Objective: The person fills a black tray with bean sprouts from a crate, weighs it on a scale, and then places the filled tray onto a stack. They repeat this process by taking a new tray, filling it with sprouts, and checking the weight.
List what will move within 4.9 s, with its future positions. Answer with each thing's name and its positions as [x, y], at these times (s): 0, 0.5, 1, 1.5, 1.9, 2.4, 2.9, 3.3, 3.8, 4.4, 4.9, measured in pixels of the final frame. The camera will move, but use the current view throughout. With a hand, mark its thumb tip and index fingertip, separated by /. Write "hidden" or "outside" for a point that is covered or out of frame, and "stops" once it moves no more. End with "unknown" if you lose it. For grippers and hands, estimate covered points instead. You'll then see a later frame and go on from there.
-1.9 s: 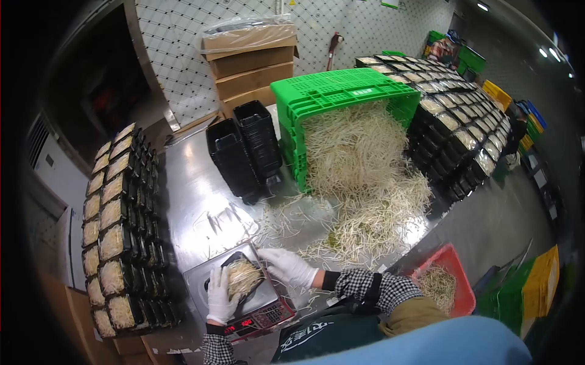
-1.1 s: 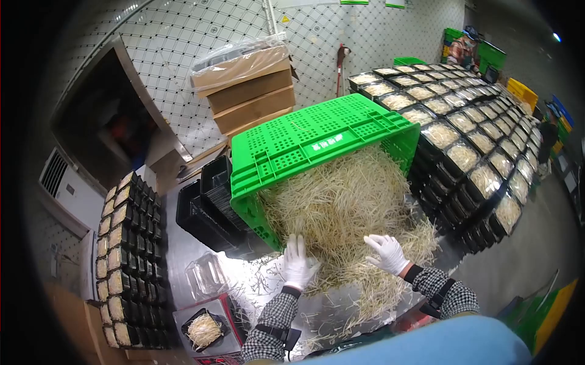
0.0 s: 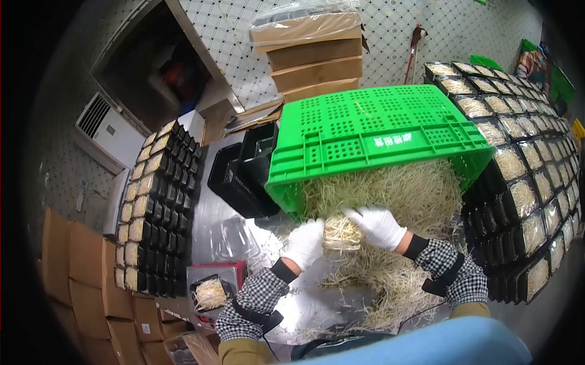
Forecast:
bunch of bean sprouts: [341, 233] [305, 301] [306, 287] [324, 280] [292, 291] [302, 294] [276, 302] [185, 302] [196, 299] [191, 299] [201, 297]
left hand: [321, 239]/[317, 226] [296, 318]/[289, 281] [300, 291]/[298, 281] [292, 314]/[294, 305] [290, 294]/[274, 269] [281, 297]/[282, 293] [274, 305]/[273, 293] [200, 308]/[192, 298] [203, 300]/[181, 282] [200, 313]/[187, 286] [212, 306]/[196, 281]
right hand: [359, 227]/[345, 208] [327, 319]/[316, 283] [325, 290]/[318, 268] [350, 286]/[347, 269] [317, 302]/[301, 271] [332, 286]/[321, 270] [287, 301]/[277, 287] [254, 295]/[248, 286] [219, 295]/[206, 280] [215, 300]/[199, 282] [226, 301]/[213, 278]

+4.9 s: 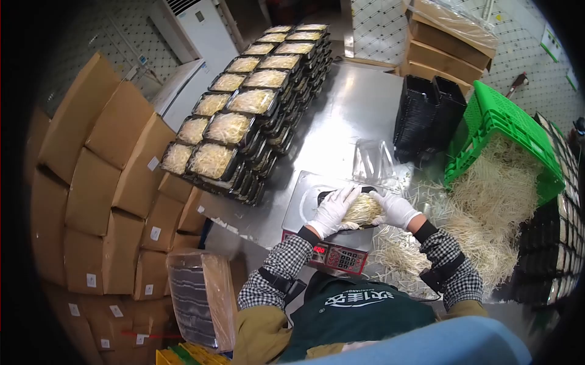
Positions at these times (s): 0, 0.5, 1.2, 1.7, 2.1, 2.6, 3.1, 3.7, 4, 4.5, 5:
bunch of bean sprouts: [361, 209] [360, 208] [360, 208] [349, 207] [349, 211] [346, 204] [350, 203] [347, 207] [347, 208] [355, 209] [354, 208]
left hand: [351, 226]/[355, 188] [356, 220]/[360, 191] [350, 223]/[352, 187] [350, 210]/[340, 185] [348, 207]/[347, 191] [304, 207]/[303, 193] [336, 217]/[325, 193] [323, 224]/[311, 187] [329, 209]/[315, 182] [344, 204]/[340, 184] [342, 204]/[339, 184]
right hand: [375, 223]/[372, 190] [415, 211]/[414, 203] [426, 210]/[422, 199] [355, 204]/[357, 184] [352, 207]/[352, 193] [389, 172]/[398, 172] [407, 164]/[408, 165] [411, 175]/[408, 167] [364, 194]/[361, 188] [365, 190]/[368, 193] [368, 198]/[376, 194]

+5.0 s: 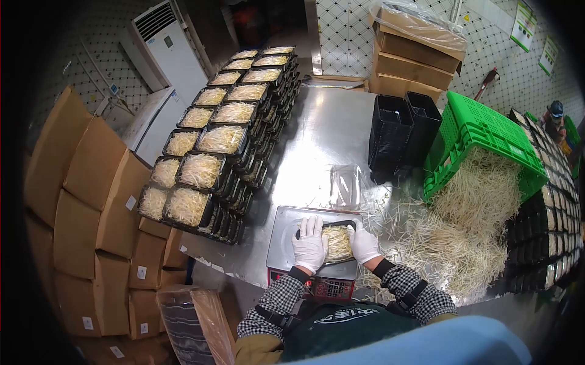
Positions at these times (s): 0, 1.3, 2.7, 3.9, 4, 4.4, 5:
black plastic tray: [329, 243] [321, 244] [182, 242] [189, 246] stops
clear plastic lid: [347, 187] [324, 238] [182, 242] stops
bunch of bean sprouts: [335, 243] [312, 246] [182, 242] stops
bunch of bean sprouts: hidden hidden hidden [428, 249] [414, 253] [407, 271] [410, 255]
left hand: [324, 238]/[318, 219] [324, 260]/[331, 262] [197, 257]/[186, 252] [417, 250]/[424, 236] [401, 262]/[408, 239] [392, 284]/[399, 255] [395, 264]/[397, 252]
right hand: [349, 229]/[356, 222] [303, 229]/[306, 219] [281, 260]/[275, 242] [438, 254]/[438, 235] [424, 265]/[425, 235] [416, 283]/[420, 254] [426, 254]/[423, 241]

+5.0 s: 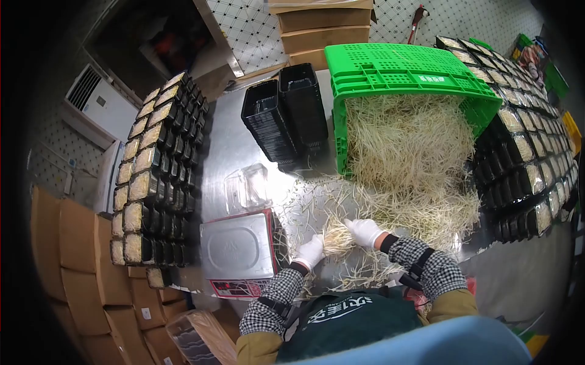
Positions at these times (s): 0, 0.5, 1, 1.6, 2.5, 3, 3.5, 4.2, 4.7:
black plastic tray: [261, 99] [261, 99] [261, 99] [261, 99] [260, 95] [324, 211] [335, 235] [337, 238] [333, 242]
bunch of bean sprouts: [337, 237] [339, 231] [321, 247] [333, 230] [374, 225] [409, 217] [341, 232] [344, 238] [332, 242]
left hand: [324, 250]/[322, 237] [324, 263]/[313, 233] [308, 254]/[306, 247] [329, 239]/[339, 245] [260, 115]/[262, 108] [308, 240]/[315, 236] [310, 245]/[302, 227] [337, 244]/[331, 224] [307, 253]/[302, 234]
right hand: [356, 232]/[348, 219] [353, 230]/[348, 215] [333, 256]/[320, 223] [336, 249]/[348, 211] [371, 226]/[372, 219] [407, 222]/[403, 211] [360, 236]/[347, 222] [360, 234]/[359, 227] [352, 234]/[347, 225]

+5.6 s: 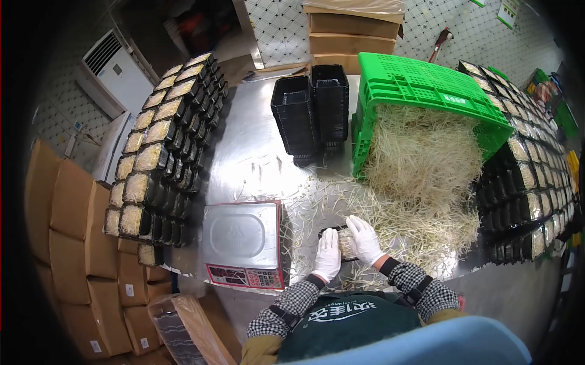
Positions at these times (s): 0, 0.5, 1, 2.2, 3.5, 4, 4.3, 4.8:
black plastic tray: [346, 244] [345, 243] [232, 227] [221, 222] [242, 232] stops
bunch of bean sprouts: [346, 244] [345, 242] [232, 228] [221, 222] [242, 232] stops
loose heap of bean sprouts: hidden hidden hidden hidden hidden [388, 144] [381, 147] [389, 218]
left hand: [337, 250]/[334, 230] [323, 248]/[318, 244] [209, 244]/[211, 239] [197, 232]/[199, 229] [222, 236]/[209, 227] [380, 162]/[361, 155] [382, 143]/[371, 149] [383, 224]/[379, 224]
right hand: [348, 241]/[347, 222] [371, 234]/[372, 221] [282, 241]/[280, 231] [345, 216]/[343, 201] [428, 238]/[436, 222] [398, 157]/[413, 124] [392, 152]/[394, 133] [401, 218]/[395, 195]

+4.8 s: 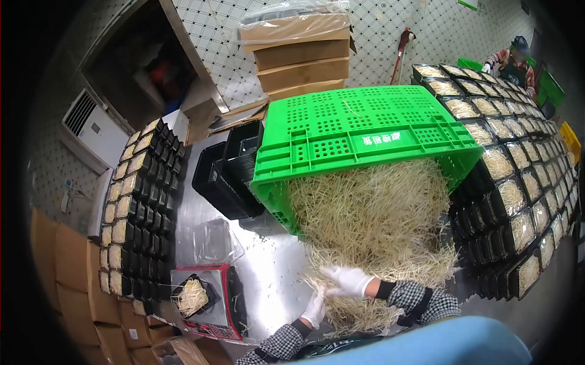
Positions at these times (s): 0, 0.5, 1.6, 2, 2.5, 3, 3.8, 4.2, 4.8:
loose heap of bean sprouts: [324, 281] [339, 229] [331, 279] [336, 285] [332, 286] [337, 287] [326, 281] [324, 278] [307, 264]
left hand: [321, 286]/[323, 282] [332, 246]/[315, 214] [303, 291]/[296, 264] [317, 291]/[320, 289] [312, 294]/[310, 288] [322, 293]/[319, 288] [319, 290]/[315, 286] [303, 286]/[295, 279] [305, 275]/[300, 272]
right hand: [331, 285]/[324, 260] [352, 218]/[337, 185] [358, 285]/[352, 252] [347, 281]/[348, 258] [355, 272]/[366, 254] [354, 278]/[360, 260] [340, 281]/[346, 261] [351, 260]/[355, 246] [318, 265]/[325, 246]

